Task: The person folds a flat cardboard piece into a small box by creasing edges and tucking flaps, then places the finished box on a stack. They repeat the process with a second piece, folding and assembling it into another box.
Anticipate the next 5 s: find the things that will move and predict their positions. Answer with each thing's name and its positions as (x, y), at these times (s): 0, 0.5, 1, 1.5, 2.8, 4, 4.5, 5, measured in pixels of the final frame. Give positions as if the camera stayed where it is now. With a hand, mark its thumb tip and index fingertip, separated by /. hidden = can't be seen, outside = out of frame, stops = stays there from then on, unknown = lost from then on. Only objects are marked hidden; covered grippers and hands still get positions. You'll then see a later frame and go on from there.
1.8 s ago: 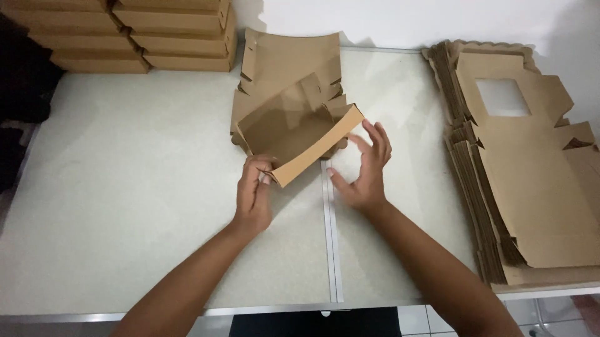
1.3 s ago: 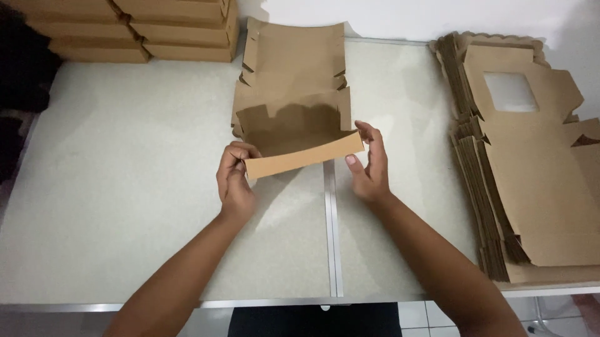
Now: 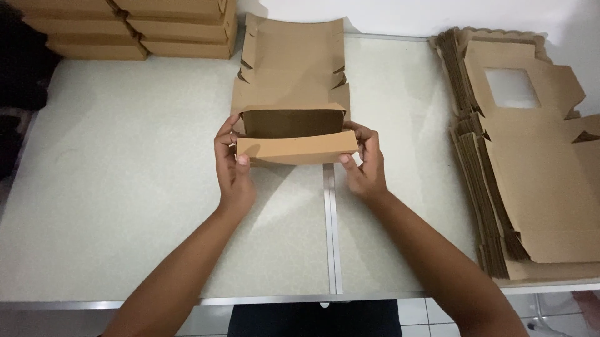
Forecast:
small brown cardboard box: (295, 139) (295, 146) (294, 151) (294, 154) (293, 157) (305, 159) stops
left hand: (242, 153)/(242, 141) (253, 154)/(237, 147) (254, 166)/(234, 155) (251, 161)/(234, 150) (251, 153)/(252, 144) (281, 163)/(265, 146) (281, 162)/(265, 147) (279, 158)/(265, 147)
right hand: (341, 152)/(350, 137) (340, 156)/(351, 138) (338, 159)/(349, 140) (337, 156)/(347, 138) (333, 161)/(344, 131) (346, 153)/(345, 125) (346, 152)/(343, 125) (354, 151)/(339, 132)

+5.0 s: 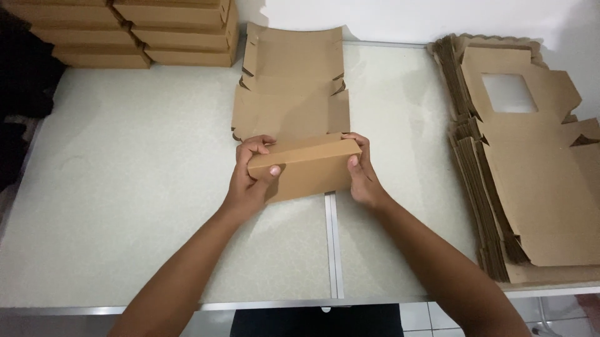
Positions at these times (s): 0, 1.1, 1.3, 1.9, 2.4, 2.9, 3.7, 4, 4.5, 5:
small brown cardboard box: (305, 168) (297, 168) (294, 166) (300, 176) (302, 174) (316, 177) (325, 164) (326, 162) (320, 153) (318, 150)
left hand: (280, 163)/(266, 153) (261, 147)/(260, 146) (256, 146)/(256, 146) (266, 153)/(267, 154) (263, 155)/(266, 160) (287, 166)/(276, 149) (297, 198)/(298, 191) (299, 192)/(297, 190) (297, 169)/(295, 169) (280, 155)/(282, 152)
right hand: (353, 156)/(338, 137) (335, 160)/(341, 125) (333, 166)/(344, 128) (301, 209)/(297, 200) (289, 213)/(284, 209) (290, 216)/(292, 213) (301, 193)/(302, 194) (303, 189)/(305, 187) (315, 167)/(315, 166) (337, 147)/(345, 140)

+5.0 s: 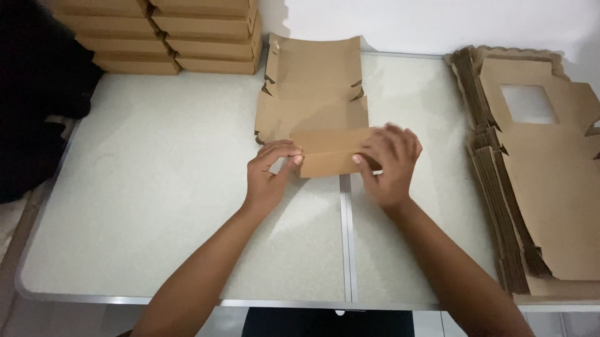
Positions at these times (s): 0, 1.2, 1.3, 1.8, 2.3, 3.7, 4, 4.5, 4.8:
small brown cardboard box: (336, 154) (327, 154) (326, 154) (320, 151) (324, 174) (332, 171) (333, 168) (324, 161) (331, 158)
left hand: (299, 157)/(300, 154) (316, 175)/(295, 153) (316, 175)/(296, 153) (310, 172)/(283, 148) (297, 168)/(283, 148) (312, 181)/(315, 181) (311, 178)/(312, 178) (289, 162)/(287, 163) (308, 176)/(296, 166)
right hand: (354, 151)/(362, 145) (359, 155)/(362, 149) (358, 158)/(363, 151) (364, 161)/(370, 122) (355, 165)/(359, 151) (340, 174)/(339, 171) (354, 156)/(351, 156) (361, 167)/(367, 131) (365, 170)/(377, 146)

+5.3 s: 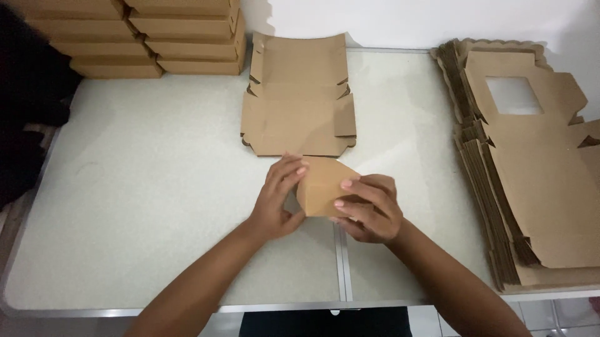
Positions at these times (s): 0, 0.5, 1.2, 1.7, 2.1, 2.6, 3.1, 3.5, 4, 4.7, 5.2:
small brown cardboard box: (328, 186) (320, 180) (317, 177) (318, 178) (324, 165) (312, 161) (312, 159) (312, 149) (310, 135) (307, 135) (312, 130)
left hand: (316, 206)/(307, 169) (328, 208)/(327, 214) (321, 204)/(321, 204) (318, 206)/(315, 205) (314, 200)/(317, 197) (317, 205)/(315, 204) (309, 208)/(312, 203) (310, 200)/(307, 199) (302, 193)/(304, 194) (299, 182)/(297, 148) (277, 165)/(274, 143)
right hand: (331, 218)/(335, 207) (331, 204)/(328, 200) (358, 184)/(354, 181) (330, 193)/(333, 154) (334, 180)/(341, 162) (329, 186)/(327, 171) (313, 207)/(317, 204) (317, 198)/(323, 197) (340, 180)/(344, 183) (333, 180)/(331, 157) (340, 169)/(370, 122)

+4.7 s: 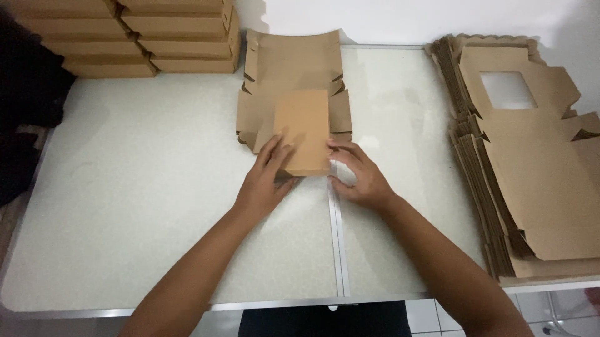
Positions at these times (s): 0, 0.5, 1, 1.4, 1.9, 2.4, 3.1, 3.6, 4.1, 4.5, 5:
small brown cardboard box: (303, 132) (308, 126) (312, 152) (317, 150) (313, 135) (304, 149) (305, 168) (301, 160) (318, 161) (298, 149) (296, 140)
left hand: (295, 179)/(293, 145) (273, 162)/(270, 140) (281, 162)/(266, 130) (285, 164)/(266, 128) (284, 167)/(242, 123) (305, 178)/(302, 159) (300, 187)/(282, 147) (293, 180)/(272, 140) (308, 185)/(300, 157) (304, 176)/(318, 163) (317, 192)/(329, 187)
right hand: (329, 176)/(326, 153) (336, 165)/(365, 118) (344, 164)/(363, 127) (357, 164)/(373, 124) (340, 168)/(357, 153) (322, 180)/(318, 181) (333, 180)/(342, 144) (333, 174)/(341, 137) (341, 171)/(349, 139) (327, 174)/(324, 164) (336, 163)/(346, 143)

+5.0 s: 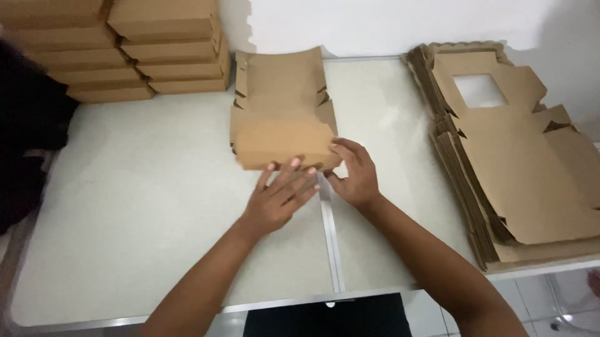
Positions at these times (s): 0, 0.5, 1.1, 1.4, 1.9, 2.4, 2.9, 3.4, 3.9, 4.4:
small brown cardboard box: (286, 146) (253, 133) (147, 15) (140, 11) outside stops
left hand: (308, 192)/(318, 187) (325, 210)/(323, 210) (323, 206)/(316, 207) (329, 215)/(329, 203) (329, 220)/(324, 207) (316, 199)/(319, 187) (300, 174)/(304, 166) (299, 169)/(301, 151) (302, 162)/(307, 152) (306, 162)/(313, 159)
right hand: (325, 165)/(332, 146) (286, 151)/(295, 130) (205, 34)/(179, 1) (168, 34)/(176, 11) (190, 4)/outside (182, 20)/outside (318, 173)/(313, 153) (317, 163)/(312, 150) stops

